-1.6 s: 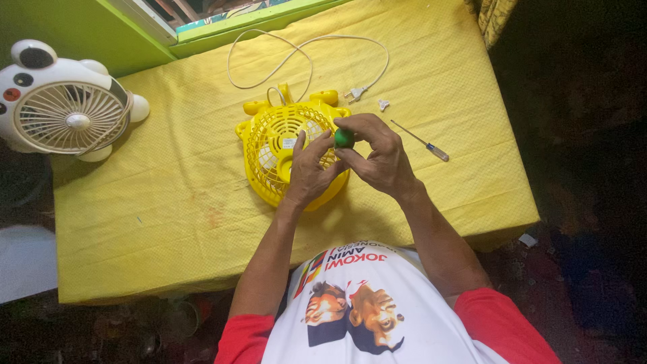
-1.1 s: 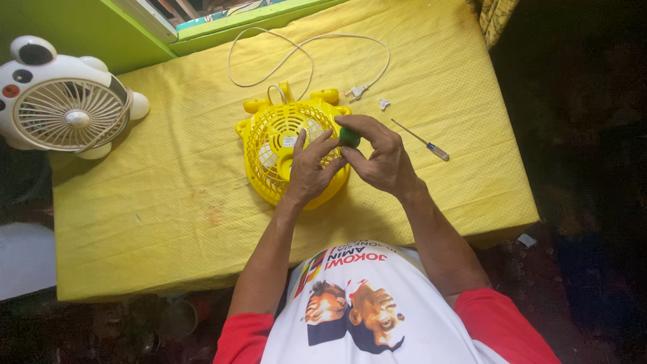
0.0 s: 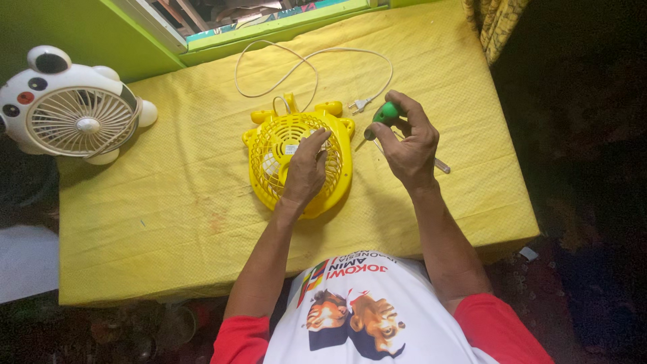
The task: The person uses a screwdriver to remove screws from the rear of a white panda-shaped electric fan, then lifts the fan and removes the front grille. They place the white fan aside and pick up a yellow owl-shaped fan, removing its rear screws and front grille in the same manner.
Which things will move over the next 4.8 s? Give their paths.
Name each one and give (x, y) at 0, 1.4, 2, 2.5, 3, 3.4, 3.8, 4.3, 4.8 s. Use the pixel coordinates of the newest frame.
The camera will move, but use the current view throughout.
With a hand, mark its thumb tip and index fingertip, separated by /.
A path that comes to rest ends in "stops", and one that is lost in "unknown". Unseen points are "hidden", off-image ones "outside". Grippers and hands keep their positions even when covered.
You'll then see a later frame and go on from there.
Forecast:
green-handled screwdriver: (378, 123) (355, 77) (349, 75) stops
left hand: (324, 154)/(327, 132) (349, 106)/(348, 89) stops
right hand: (374, 123)/(388, 95) (350, 84)/(357, 53) (338, 83)/(348, 53) (343, 86)/(344, 57) (341, 85)/(342, 59) (344, 87)/(340, 57) (349, 85)/(341, 60) stops

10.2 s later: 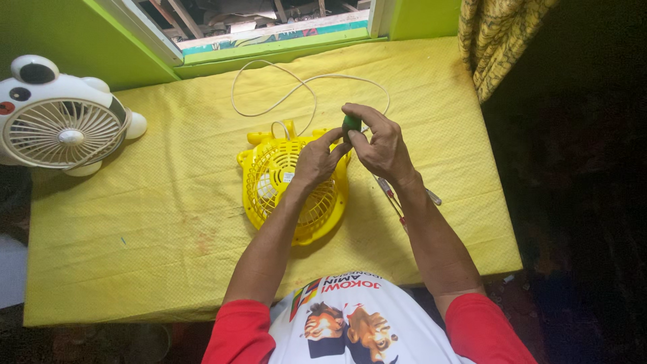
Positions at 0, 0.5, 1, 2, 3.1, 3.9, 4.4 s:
green-handled screwdriver: (351, 126) (352, 126) (355, 129) (350, 129) (370, 137) (365, 194) (371, 196)
yellow owl-shaped fan: (295, 183) (295, 183) (295, 183) (295, 183) (295, 183) (291, 199) (290, 195)
left hand: (352, 144)/(347, 127) (352, 145)/(345, 130) (354, 146)/(344, 128) (353, 148)/(341, 131) (324, 134)/(325, 118) (323, 208)/(306, 166) (322, 213)/(302, 164)
right hand: (352, 131)/(345, 108) (350, 132)/(345, 108) (344, 138)/(346, 112) (341, 139)/(344, 111) (367, 137)/(377, 112) (367, 192)/(377, 167) (372, 196)/(382, 171)

